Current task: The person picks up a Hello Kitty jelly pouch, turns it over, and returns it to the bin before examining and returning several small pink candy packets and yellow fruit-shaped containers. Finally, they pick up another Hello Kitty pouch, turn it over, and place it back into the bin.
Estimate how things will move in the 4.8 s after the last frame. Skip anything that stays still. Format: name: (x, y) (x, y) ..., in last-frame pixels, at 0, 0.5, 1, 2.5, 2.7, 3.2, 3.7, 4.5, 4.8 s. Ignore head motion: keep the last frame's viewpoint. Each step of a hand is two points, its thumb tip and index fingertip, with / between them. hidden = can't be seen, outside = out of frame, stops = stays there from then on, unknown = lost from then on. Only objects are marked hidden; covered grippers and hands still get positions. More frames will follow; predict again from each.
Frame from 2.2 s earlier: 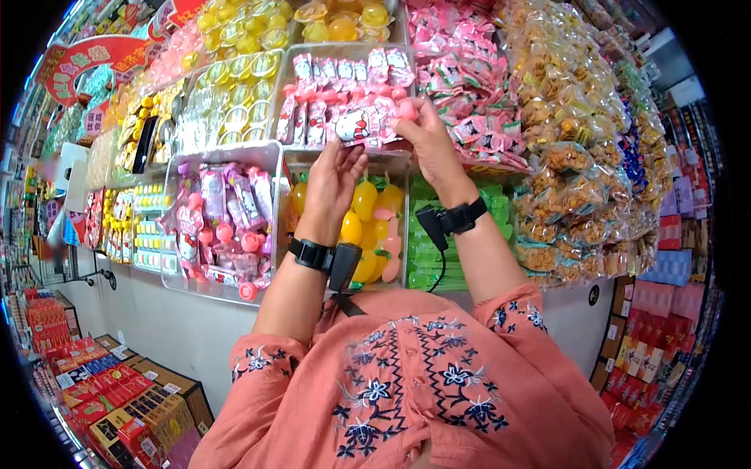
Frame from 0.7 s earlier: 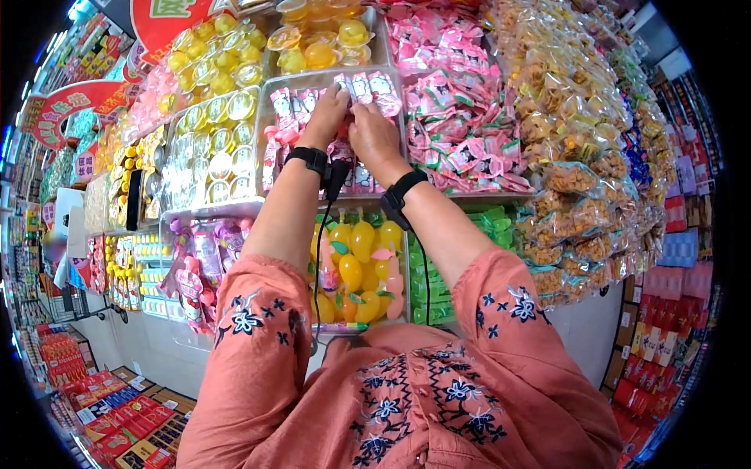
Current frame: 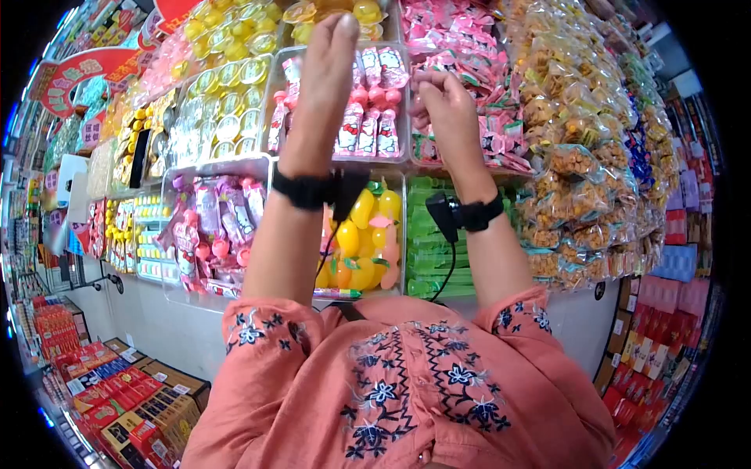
pink Hello Kitty jelly pouch: (185, 234) (185, 234) (185, 234) (180, 252) (211, 254) (241, 250) (261, 228) (335, 218) (333, 204)
left hand: (346, 18)/(359, 26) (284, 229)/(295, 212) (167, 282)/(172, 267) (163, 263)/(178, 245) (194, 259)/(208, 241) (230, 263)/(238, 236) (253, 249)/(262, 228) (305, 201)/(330, 190) (313, 190)/(333, 179)
right hand: (424, 85)/(416, 80) (351, 199)/(349, 197) (270, 245)/(272, 242) (203, 242)/(208, 241) (203, 236)/(211, 236) (229, 223)/(228, 224) (273, 203)/(274, 211) (346, 189)/(343, 197) (342, 186)/(339, 188)

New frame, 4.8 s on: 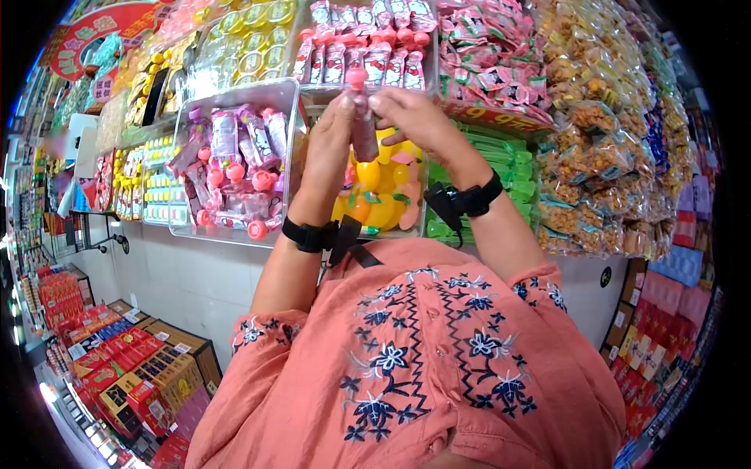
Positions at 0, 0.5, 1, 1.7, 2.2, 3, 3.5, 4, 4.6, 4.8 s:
pink Hello Kitty jelly pouch: (361, 122) (378, 121) (377, 114) (379, 109) (394, 49) (366, 7) (367, 4) (369, 0) (369, 11) hidden
left hand: (345, 99)/(364, 95) (345, 102)/(355, 100) (364, 117)/(370, 118) (358, 93)/(367, 100) (363, 47)/(369, 55) outside/(371, 5) (366, 1)/(364, 2) (373, 10)/(366, 7) outside outside
right hand: (373, 100)/(369, 106) (393, 87)/(379, 94) (395, 91)/(392, 97) (396, 76)/(393, 83) (421, 29)/(422, 31) (377, 19)/(385, 12) (370, 26)/(377, 18) (374, 21)/(378, 13) (410, 55)/(412, 47) (405, 74)/(404, 68)

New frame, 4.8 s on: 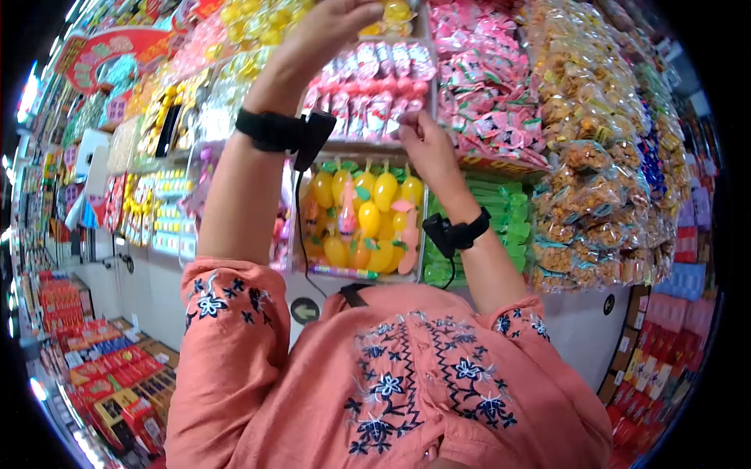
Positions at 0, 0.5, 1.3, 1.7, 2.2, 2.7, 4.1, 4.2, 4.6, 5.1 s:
pink Hello Kitty jelly pouch: hidden (200, 204) (192, 202) (192, 198) (208, 191) (308, 181) (388, 176) (385, 177) (385, 174) (372, 167)
left hand: (382, 13)/(381, 11) (185, 210)/(192, 196) (194, 214)/(168, 201) (192, 211)/(175, 196) (188, 220)/(197, 197) (284, 210)/(287, 194) (375, 185)/(377, 182) (377, 182)/(378, 181) (372, 177)/(378, 172) (356, 165)/(375, 156)
right hand: (403, 129)/(402, 122) (353, 181)/(349, 178) (310, 203)/(308, 199) (305, 199)/(304, 196) (253, 187)/(252, 186) (341, 162)/(340, 151) (403, 164)/(392, 166) (399, 168)/(388, 170) (401, 159)/(393, 167) (414, 146)/(393, 151)

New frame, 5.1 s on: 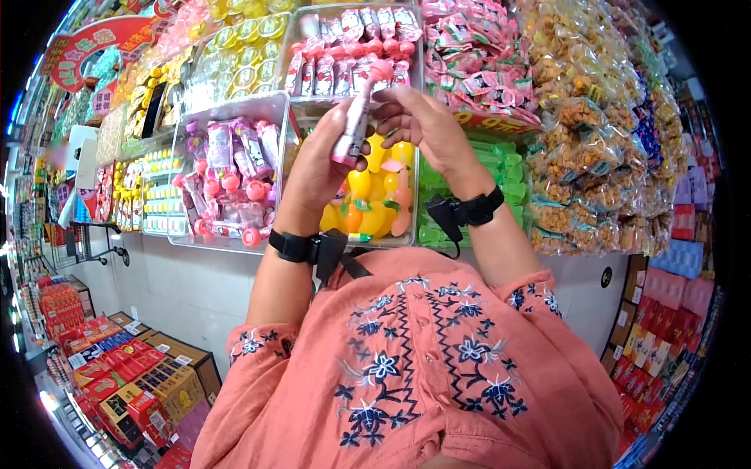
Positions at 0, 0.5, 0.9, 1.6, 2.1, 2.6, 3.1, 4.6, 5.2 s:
pink Hello Kitty jelly pouch: (358, 117) (384, 122) (386, 118) (380, 51) (335, 13) (334, 17) (337, 16) hidden hidden
left hand: (340, 113)/(360, 106) (346, 115)/(389, 128) (358, 125)/(372, 124) (355, 38)/(355, 40) (344, 2)/(343, 9) (348, 25)/(339, 24) (349, 24)/(338, 22) (199, 210)/(195, 202) (247, 249)/(237, 225)
right hand: (400, 91)/(379, 99) (393, 85)/(388, 82) (396, 89)/(391, 86) (405, 48)/(404, 43) (346, 33)/(360, 26) (354, 40)/(351, 33) (356, 39)/(349, 34) (311, 179)/(308, 181) (288, 182)/(288, 184)

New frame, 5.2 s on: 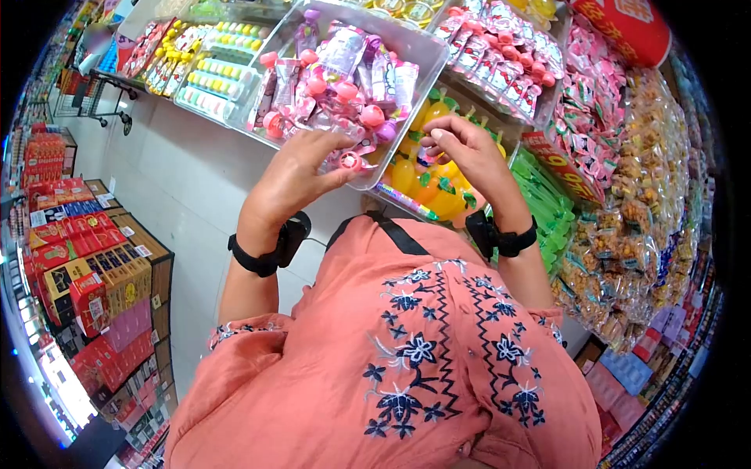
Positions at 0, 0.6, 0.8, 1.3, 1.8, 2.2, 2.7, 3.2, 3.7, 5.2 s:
pink Hello Kitty jelly pouch: (340, 134) (351, 108) (367, 108) (397, 101) (484, 75) (492, 79) (483, 49) (499, 4) (496, 8) (496, 15)
left hand: (348, 172)/(350, 141) (326, 79)/(327, 77) (325, 52)/(338, 64) (389, 72)/(395, 74) (477, 119)/(510, 103) (484, 50)/(476, 49) (490, 14)/(487, 27) (501, 3)/(496, 9) (495, 14)/(493, 12) (501, 16)/(505, 1)
right hand: (438, 132)/(426, 132) (403, 103)/(392, 95) (403, 104)/(394, 99) (426, 98)/(421, 100) (521, 78)/(503, 68) (516, 83)/(502, 64) (501, 54)/(489, 46) (501, 9)/(501, 10) (501, 17)/(503, 14) (522, 51)/(518, 43)

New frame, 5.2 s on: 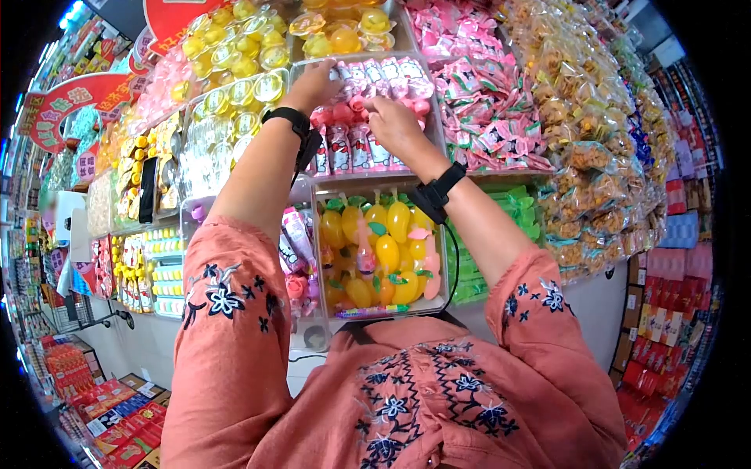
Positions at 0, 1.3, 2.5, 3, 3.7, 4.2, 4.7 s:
pink Hello Kitty jelly pouch: hidden (260, 388) (257, 351) (223, 341) (308, 305) (320, 287) (315, 238)
left hand: (339, 81)/(333, 60) (139, 274)/(132, 211) (243, 331)/(242, 324) (212, 316)/(217, 308) (277, 262)/(286, 259) (281, 243)/(296, 247) (284, 181)/(297, 190)
right hand: (373, 114)/(366, 107) (328, 242)/(320, 234) (303, 274)/(299, 267) (248, 303)/(245, 281) (304, 252)/(300, 255) (317, 229)/(302, 237) (320, 200)/(314, 208)

